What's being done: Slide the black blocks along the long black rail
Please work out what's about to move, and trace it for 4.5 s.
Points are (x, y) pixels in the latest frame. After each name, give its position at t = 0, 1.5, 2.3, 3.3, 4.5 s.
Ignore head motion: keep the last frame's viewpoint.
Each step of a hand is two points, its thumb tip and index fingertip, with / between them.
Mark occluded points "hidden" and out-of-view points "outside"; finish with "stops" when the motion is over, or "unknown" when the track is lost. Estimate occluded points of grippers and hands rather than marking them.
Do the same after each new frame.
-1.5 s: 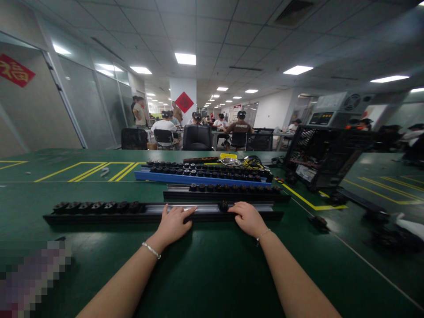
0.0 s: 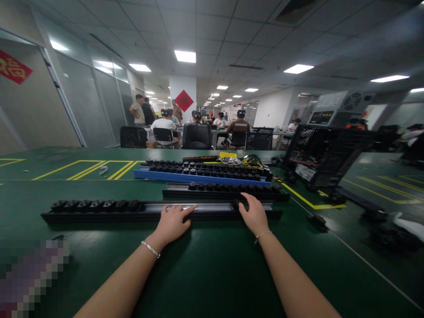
black slider block: (238, 204) (253, 204) (260, 204) (275, 203) (313, 219)
right hand: (242, 204)/(239, 196) (249, 204)/(248, 200) (256, 204)/(255, 200) (270, 205)/(271, 199) (305, 220)/(310, 217)

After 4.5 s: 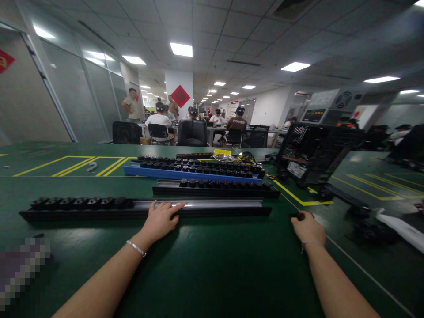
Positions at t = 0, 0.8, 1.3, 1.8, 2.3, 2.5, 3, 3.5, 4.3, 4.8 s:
black slider block: (301, 216) (290, 203) stops
black slider block: (123, 202) (123, 202) (126, 203) (129, 203) (129, 202) (130, 202) (133, 202) (136, 202) (140, 202) (142, 202)
left hand: (176, 215)/(184, 203) (176, 211)/(180, 201) (136, 200)/(131, 193) (132, 202)/(134, 194) (130, 202)/(127, 194) (130, 201)/(129, 194) (135, 200)/(133, 194) (141, 200)/(131, 194) (144, 200)/(137, 193) (146, 200)/(140, 193)
right hand: (293, 216)/(298, 213) (289, 204)/(291, 198) (252, 203)/(248, 197) stops

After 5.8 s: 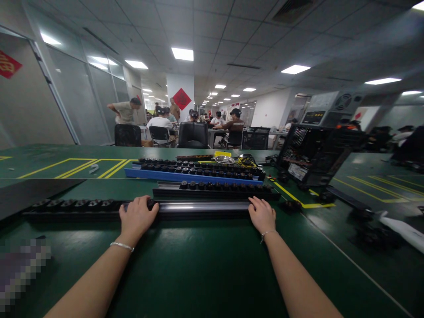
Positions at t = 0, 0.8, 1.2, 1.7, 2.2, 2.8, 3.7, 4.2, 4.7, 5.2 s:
black slider block: (150, 204) (149, 204) (156, 204) (167, 205) (169, 205) (175, 204) (182, 204) (184, 205) stops
left hand: (155, 203)/(149, 198) (156, 202)/(150, 200) (160, 203)/(155, 200) (161, 206)/(160, 204) (161, 208)/(161, 205) (166, 212)/(168, 207) (173, 216)/(177, 208) (175, 218)/(180, 206) (175, 219)/(180, 209) (177, 220)/(181, 210)

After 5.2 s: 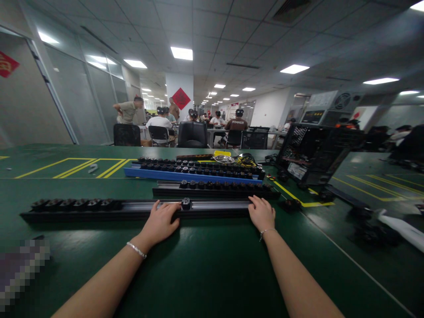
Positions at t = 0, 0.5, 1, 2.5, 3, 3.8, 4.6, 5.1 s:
black slider block: (186, 204) (187, 203) hidden (192, 204) (193, 204) (195, 204) (198, 203) (205, 203)
right hand: (253, 205)/(248, 198) (252, 205)/(248, 198) (253, 205)/(248, 198) (253, 205)/(248, 199) (253, 205)/(249, 199) (227, 207)/(224, 199) (195, 203)/(194, 199) (202, 203)/(201, 199)

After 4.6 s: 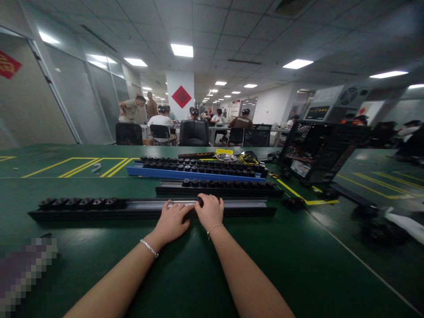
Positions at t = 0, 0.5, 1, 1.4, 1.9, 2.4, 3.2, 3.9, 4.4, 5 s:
black slider block: (201, 201) (208, 202) (212, 202) (215, 201) (222, 202) (226, 201) (237, 200) (246, 199) (253, 200) (261, 200)
right hand: (198, 202)/(197, 197) (205, 202)/(204, 197) (208, 202)/(207, 200) (213, 203)/(212, 199) (220, 203)/(218, 197) (222, 201)/(222, 199) (233, 201)/(234, 197) (242, 201)/(244, 196) (248, 202)/(250, 196) (256, 201)/(259, 196)

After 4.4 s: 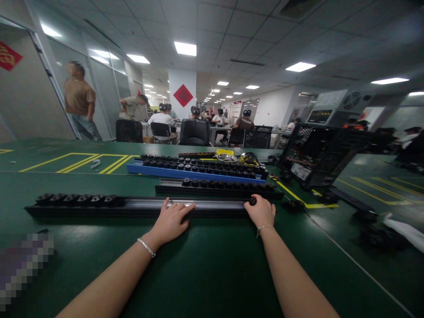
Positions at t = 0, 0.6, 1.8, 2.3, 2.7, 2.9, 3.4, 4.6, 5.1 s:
black slider block: (253, 201) (262, 202) (278, 203) (288, 207) (282, 206) (284, 204) (285, 203) (288, 205) (288, 205)
black slider block: (110, 200) (110, 200) (110, 200) (110, 200) (110, 200) (110, 200) (110, 200) hidden (129, 200)
left hand: (187, 220)/(196, 205) (187, 220)/(196, 205) (186, 221)/(196, 205) (187, 220)/(195, 205) (186, 220)/(196, 205) (187, 220)/(196, 205) (184, 214)/(190, 201) (131, 200)/(123, 191) (135, 199)/(126, 191)
right hand: (249, 203)/(251, 198) (257, 203)/(259, 198) (271, 203)/(275, 200) (280, 207)/(283, 206) (276, 206)/(281, 204) (279, 205)/(283, 201) (282, 203)/(288, 199) (252, 204)/(250, 197) (252, 204)/(249, 198)

